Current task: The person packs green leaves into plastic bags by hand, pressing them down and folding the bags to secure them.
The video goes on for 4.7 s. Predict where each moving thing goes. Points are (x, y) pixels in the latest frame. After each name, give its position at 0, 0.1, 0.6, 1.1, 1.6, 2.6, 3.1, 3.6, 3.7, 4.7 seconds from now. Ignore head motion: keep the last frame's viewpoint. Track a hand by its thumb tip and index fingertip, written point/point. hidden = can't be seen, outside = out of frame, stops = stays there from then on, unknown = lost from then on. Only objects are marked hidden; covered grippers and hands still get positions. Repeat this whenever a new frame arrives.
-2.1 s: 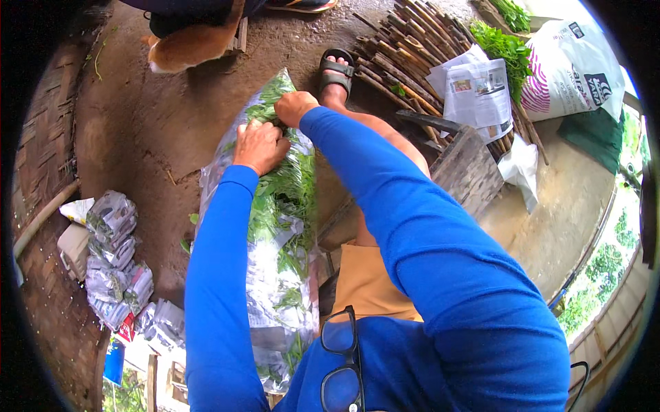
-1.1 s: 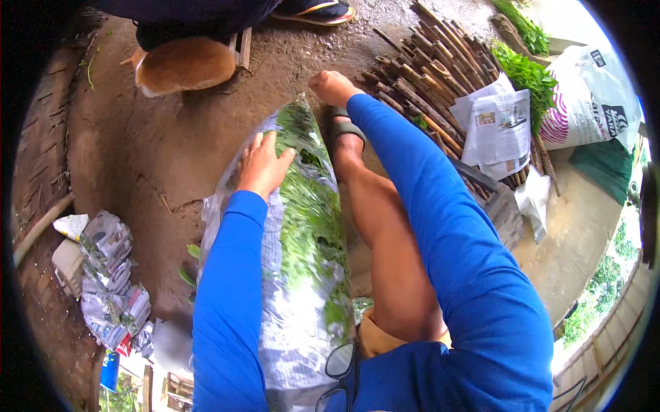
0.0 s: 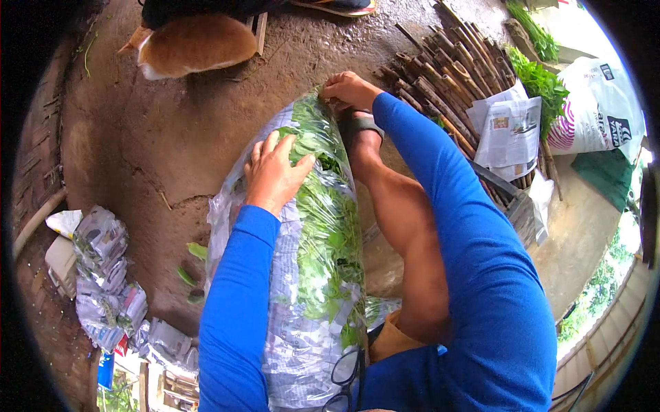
left hand: (309, 160)/(290, 138) (323, 155)/(304, 131) (313, 158)/(294, 136) (323, 159)/(306, 134) (310, 161)/(291, 138) (313, 160)/(293, 138) (314, 162)/(294, 141) (316, 107)/(316, 91) (318, 106)/(322, 93) (308, 100)/(312, 98)
right hand: (322, 97)/(323, 98) (343, 96)/(343, 94) (330, 99)/(329, 99) (364, 63)/(366, 64) (326, 102)/(328, 98) (319, 101)/(325, 106) (317, 113)/(327, 123) (325, 104)/(326, 106) (321, 109)/(325, 111) (331, 112)/(330, 115)

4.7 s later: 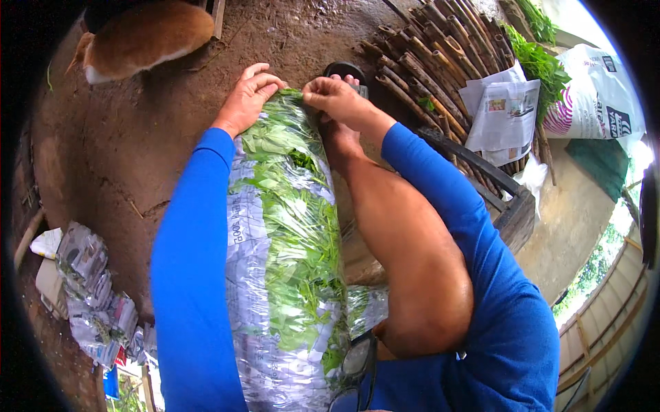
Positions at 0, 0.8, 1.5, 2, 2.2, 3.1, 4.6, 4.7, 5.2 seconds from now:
large clear plastic bag of newspaper-wrapped greens: (270, 252) (257, 296) (246, 320) (226, 308) (223, 314) (227, 374) (235, 357) (237, 360) (222, 351)
left hand: (276, 86)/(281, 84) (176, 368)/(161, 345) (192, 390)/(184, 368) (175, 361)/(186, 335) (197, 364)/(208, 339) (286, 405)/(290, 385) (252, 395)/(218, 397) (254, 393)/(216, 395) (246, 391)/(225, 388)
right hand: (303, 98)/(303, 101) (349, 118)/(345, 112) (337, 316)/(298, 313) (305, 360)/(275, 331) (299, 377)/(273, 308) outside (274, 352)/(262, 341) (266, 376)/(253, 367) (254, 390)/(229, 378)

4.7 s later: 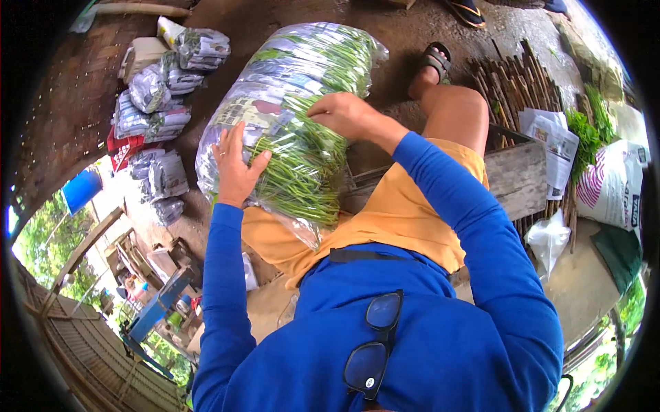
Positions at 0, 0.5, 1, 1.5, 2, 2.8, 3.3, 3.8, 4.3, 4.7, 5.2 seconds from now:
large clear plastic bag of newspaper-wrapped greens: (289, 122) (284, 113) (301, 101) (293, 103) (286, 117) (293, 116) (293, 117) (290, 122) (283, 120) (293, 118) (296, 111)
left hand: (268, 153)/(243, 124) (258, 156)/(249, 137) (268, 154)/(261, 137) (264, 153)/(268, 140) (261, 143)/(259, 139) (288, 82)/(283, 73) (283, 92)/(289, 79) (282, 94)/(289, 84) (287, 90)/(298, 83) (291, 88)/(295, 88) (285, 82)/(291, 81)
right hand: (316, 119)/(309, 115) (267, 157)/(257, 139) (283, 144)/(282, 138) (279, 148)/(277, 145) (292, 145)/(297, 139) (320, 93)/(306, 82) (308, 100)/(292, 91) (304, 101)/(299, 99) (312, 90)/(309, 90) (322, 83)/(324, 83) (338, 59)/(324, 56)

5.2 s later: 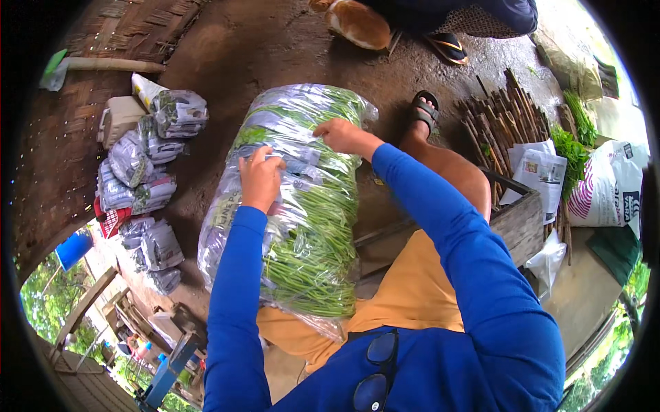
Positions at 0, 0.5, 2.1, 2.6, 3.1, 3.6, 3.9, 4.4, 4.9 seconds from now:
left hand: (274, 169)/(281, 167) (290, 140)/(288, 124) (297, 129)/(295, 129) (291, 116)/(284, 101) (291, 116)/(289, 101) (297, 109)/(305, 97) (302, 106)/(305, 101) (302, 105)/(300, 102) (299, 99)/(297, 99)
right hand: (327, 137)/(310, 133) (310, 136)/(296, 124) (325, 123)/(317, 123) (309, 109)/(296, 103) (305, 98)/(304, 98) (306, 96)/(307, 94) (315, 97)/(314, 96) (319, 101)/(303, 101) (311, 101)/(307, 100)

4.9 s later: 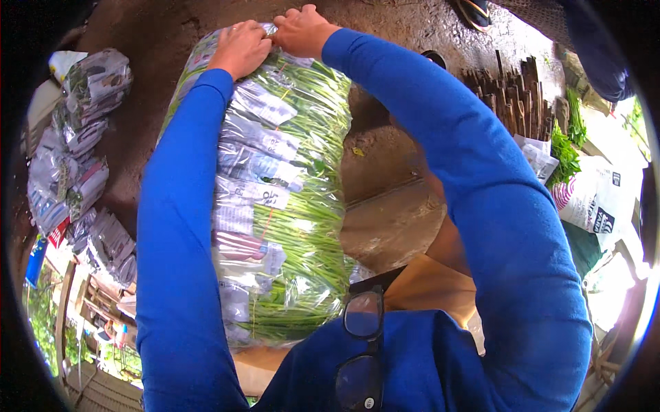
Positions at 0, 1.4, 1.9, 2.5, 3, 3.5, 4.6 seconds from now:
large clear plastic bag of newspaper-wrapped greens: (258, 175) (261, 173) (262, 169) (259, 195) (240, 230) (265, 196) (255, 9)
left hand: (263, 42)/(259, 40) (268, 45)/(266, 43) (226, 58)/(221, 41) (153, 280)/(153, 255) (150, 288)/(152, 261) (124, 304)/(141, 266) (150, 197)/(142, 166)
right hand: (282, 44)/(275, 41) (299, 39)/(283, 39) (297, 66)/(293, 46) (349, 184)/(315, 185) (338, 204)/(302, 200) (426, 176)/(358, 162) (437, 131)/(396, 117)

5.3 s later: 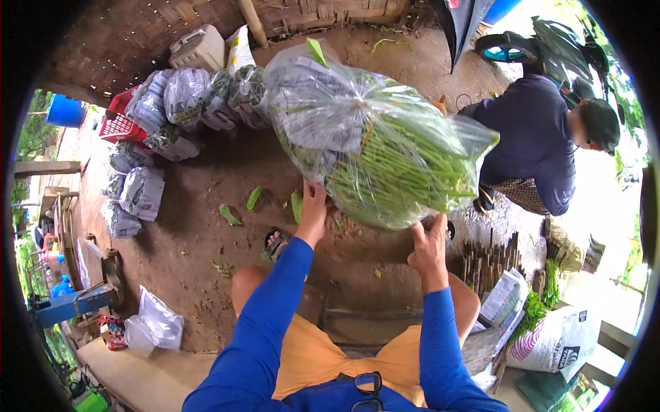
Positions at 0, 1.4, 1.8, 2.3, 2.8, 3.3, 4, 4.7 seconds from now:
large clear plastic bag of newspaper-wrapped greens: (373, 139) (368, 75) stops
left hand: (320, 180)/(313, 172) (321, 209)/(314, 206) (281, 219)/(272, 203) (270, 282)/(248, 261) (270, 272)/(253, 258) (284, 286)/(283, 278) (281, 272)/(274, 259) (383, 279)/(377, 269)
right hand: (410, 224)/(435, 204) (398, 199)/(398, 194) (445, 275)/(450, 263) (457, 337)/(479, 323) (453, 337)/(480, 321) (456, 338)/(481, 319) (449, 352)/(476, 343) (438, 357)/(469, 349)

